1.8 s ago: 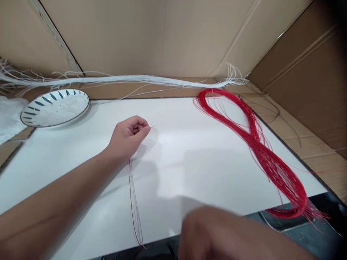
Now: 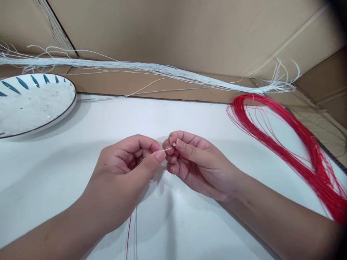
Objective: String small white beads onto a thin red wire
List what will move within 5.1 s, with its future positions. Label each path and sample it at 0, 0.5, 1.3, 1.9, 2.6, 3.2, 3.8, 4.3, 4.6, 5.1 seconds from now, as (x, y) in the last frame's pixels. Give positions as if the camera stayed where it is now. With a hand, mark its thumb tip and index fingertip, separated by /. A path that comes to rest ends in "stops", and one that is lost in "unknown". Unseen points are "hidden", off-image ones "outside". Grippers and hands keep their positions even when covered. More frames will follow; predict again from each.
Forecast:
thin red and white wire strands: (130, 222) (130, 222) (130, 221) (127, 227) (125, 234) (125, 231) stops
small white bead: (174, 144) (173, 146) (172, 146) (169, 145) (167, 149) (167, 148) (164, 153) stops
left hand: (164, 153)/(164, 160) (165, 151)/(162, 159) (162, 149)/(160, 156) (158, 150)/(157, 160) (159, 154)/(159, 165) (161, 154)/(160, 164) (158, 154)/(161, 161) (155, 153)/(158, 163) stops
right hand: (173, 140)/(174, 146) (174, 142)/(175, 146) (172, 143)/(175, 145) (171, 146)/(174, 142) (168, 148)/(174, 141) (168, 149)/(174, 142) (163, 157)/(171, 146) (164, 154)/(170, 145) stops

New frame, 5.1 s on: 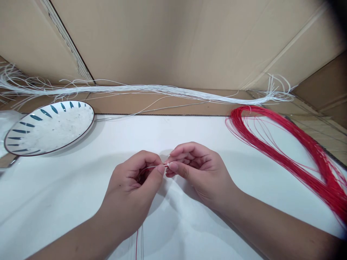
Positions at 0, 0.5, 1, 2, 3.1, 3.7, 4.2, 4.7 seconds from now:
left hand: (160, 166)/(162, 174) (161, 165)/(163, 174) (161, 167)/(164, 175) (163, 163)/(163, 176) (150, 181)/(166, 168) (169, 164)/(168, 174) (169, 162)/(168, 175) (166, 161)/(164, 174)
right hand: (168, 165)/(173, 157) (167, 167)/(173, 159) (167, 166)/(174, 158) (168, 166)/(171, 156) (176, 158)/(174, 168) (169, 159)/(170, 166) (168, 162)/(169, 166) (169, 164)/(173, 169)

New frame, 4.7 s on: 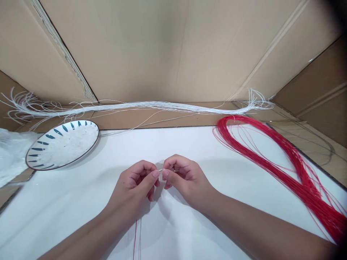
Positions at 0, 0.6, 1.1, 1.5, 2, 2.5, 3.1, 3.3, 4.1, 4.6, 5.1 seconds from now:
thin red and white wire strands: (136, 226) (136, 227) (135, 230) (135, 229) (136, 230) (136, 228) (136, 233) (135, 234) stops
small white bead: hidden hidden hidden (176, 160) (170, 159) (167, 165) (165, 173) stops
left hand: (159, 169)/(158, 180) (158, 170)/(156, 180) (159, 172)/(158, 181) (158, 171)/(158, 181) (158, 171)/(156, 181) (158, 172)/(158, 183) (161, 175)/(159, 185) stops
right hand: (161, 171)/(164, 175) (178, 153)/(178, 157) (187, 160)/(177, 160) (180, 161)/(176, 162) (171, 158)/(175, 159) (166, 164)/(167, 164) (166, 173)/(168, 170) (165, 174)/(169, 171) (164, 178)/(169, 174) stops

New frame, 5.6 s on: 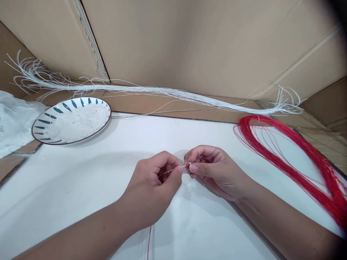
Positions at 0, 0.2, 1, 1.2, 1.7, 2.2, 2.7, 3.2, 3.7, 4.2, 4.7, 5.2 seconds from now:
thin red and white wire strands: (150, 231) (150, 232) (150, 231) (151, 231) (151, 230) (151, 230) (151, 230) (151, 229) (151, 230) (152, 230) (153, 221) (154, 222)
small white bead: (190, 164) (191, 165) (189, 166) (184, 168) (186, 166) (186, 166) (186, 167) (186, 166) (186, 167) (184, 169) (184, 166) (182, 169)
right hand: (189, 168)/(194, 164) (189, 169)/(194, 165) (188, 170)/(193, 167) (185, 170)/(189, 168) (185, 170)/(189, 167) (186, 170)/(190, 167) (185, 169)/(189, 168) (186, 170)/(190, 168) (186, 169)/(188, 169) (184, 170)/(187, 171) (183, 170)/(185, 169) (183, 173)/(183, 173)

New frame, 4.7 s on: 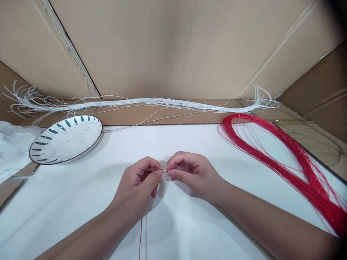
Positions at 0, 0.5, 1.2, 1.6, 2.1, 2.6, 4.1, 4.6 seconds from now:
thin red and white wire strands: (142, 224) (142, 224) (145, 224) (143, 225) (144, 222) (149, 221) (138, 226) (140, 224)
left hand: (160, 173)/(160, 179) (164, 172)/(162, 182) (171, 172)/(166, 172) (160, 181)/(168, 178) (160, 185)/(173, 176) (172, 168)/(171, 175) (168, 169)/(166, 178) (167, 171)/(164, 182)
right hand: (167, 174)/(169, 173) (167, 177)/(167, 177) (170, 173)/(172, 178) (172, 168)/(174, 174) (170, 164)/(173, 170) (169, 165)/(171, 172) (183, 165)/(183, 161) (174, 164)/(179, 162)

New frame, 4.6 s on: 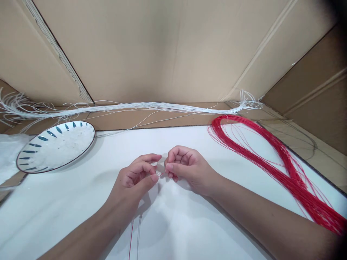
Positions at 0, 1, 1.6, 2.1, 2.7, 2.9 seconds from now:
small white bead: hidden (164, 170) (162, 174) (162, 174) (161, 175) (160, 176)
right hand: (165, 165)/(170, 163) (163, 169)/(162, 170) (162, 175)/(162, 173) stops

